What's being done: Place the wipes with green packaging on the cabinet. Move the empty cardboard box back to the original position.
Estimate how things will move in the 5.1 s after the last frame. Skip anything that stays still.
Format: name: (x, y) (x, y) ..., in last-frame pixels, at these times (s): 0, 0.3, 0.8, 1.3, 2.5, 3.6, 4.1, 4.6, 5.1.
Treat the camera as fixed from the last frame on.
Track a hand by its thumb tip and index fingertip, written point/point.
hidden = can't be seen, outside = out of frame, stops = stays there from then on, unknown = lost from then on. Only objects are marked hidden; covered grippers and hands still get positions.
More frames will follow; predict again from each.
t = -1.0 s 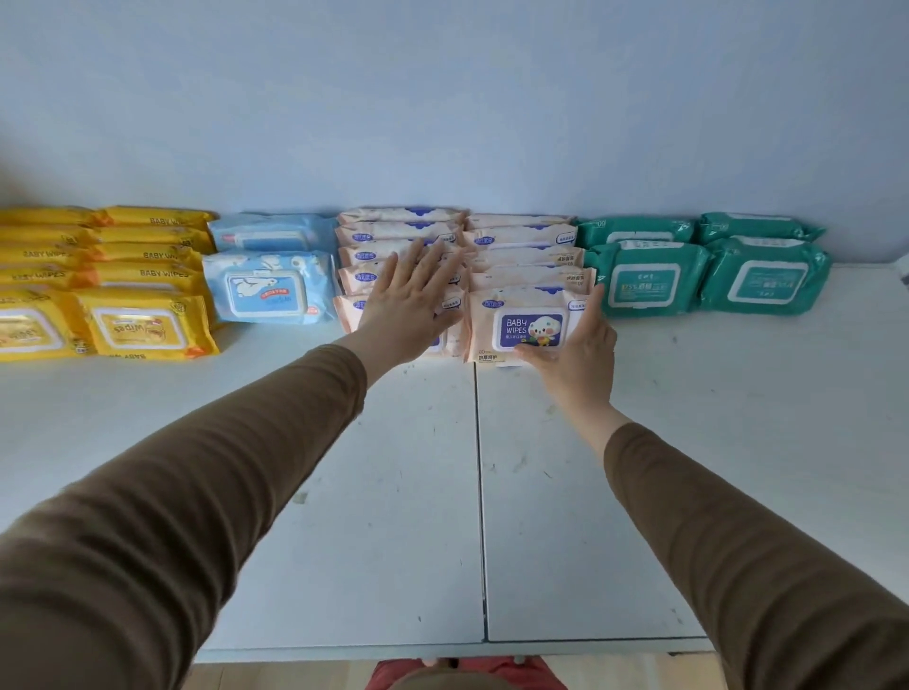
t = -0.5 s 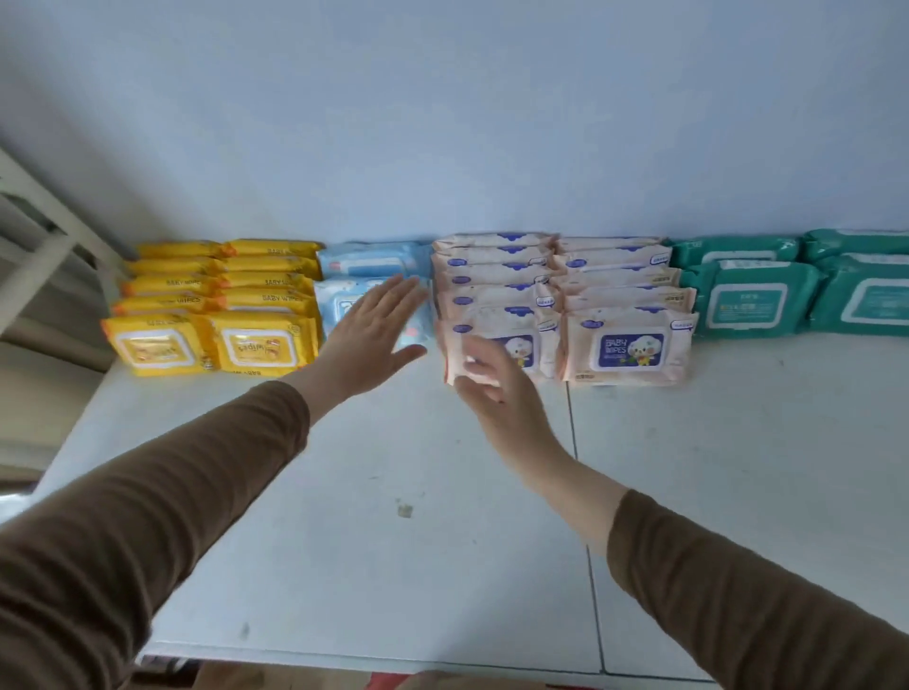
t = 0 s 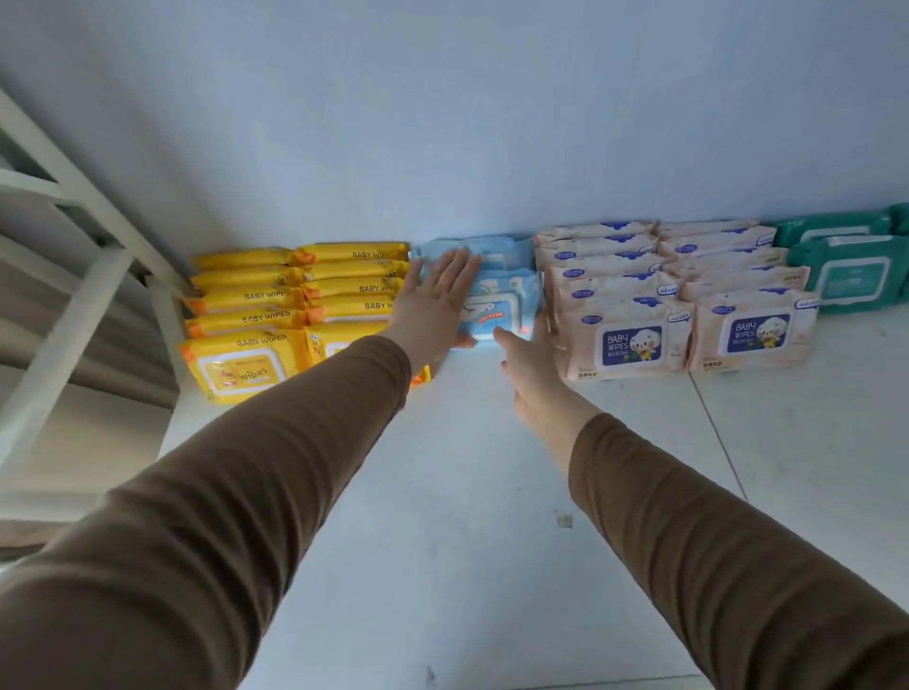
left hand: (472, 337)/(470, 255) (381, 326)/(364, 253) (350, 375)/(335, 293) (289, 398)/(264, 309) outside outside outside outside outside
right hand: (493, 330)/(526, 304) (446, 392)/(464, 365) (388, 363)/(403, 338) (380, 377)/(415, 348) outside outside outside outside outside

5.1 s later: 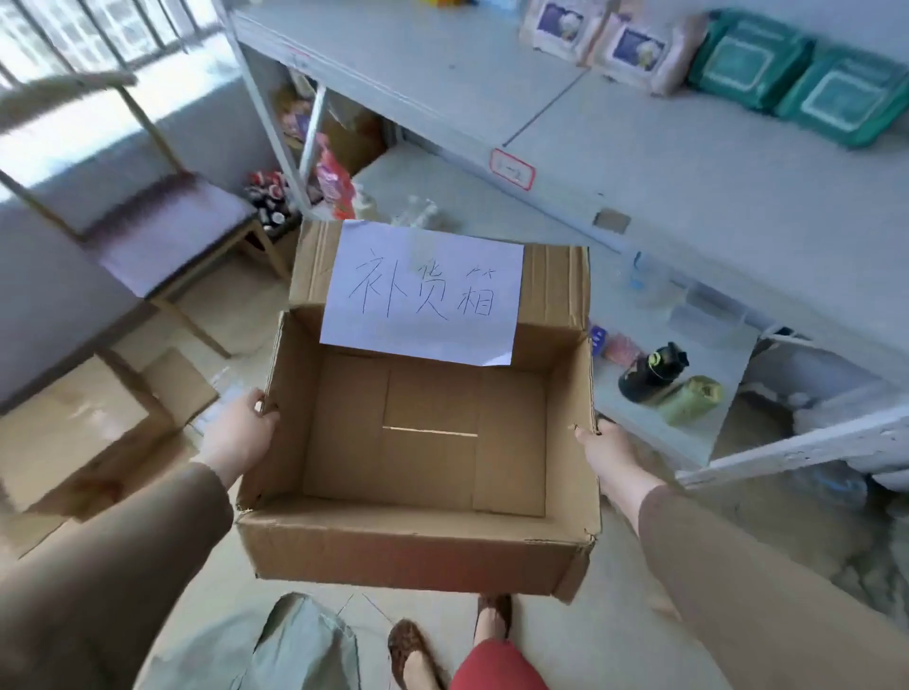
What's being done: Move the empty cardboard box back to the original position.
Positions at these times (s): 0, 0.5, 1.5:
open cardboard box with white paper label: (429, 420) (259, 282) (108, 158)
left hand: (275, 414)/(270, 405) (95, 332)/(89, 326) (2, 214)/(0, 220)
right hand: (577, 428)/(590, 425) (388, 237)/(404, 230) (222, 118)/(226, 115)

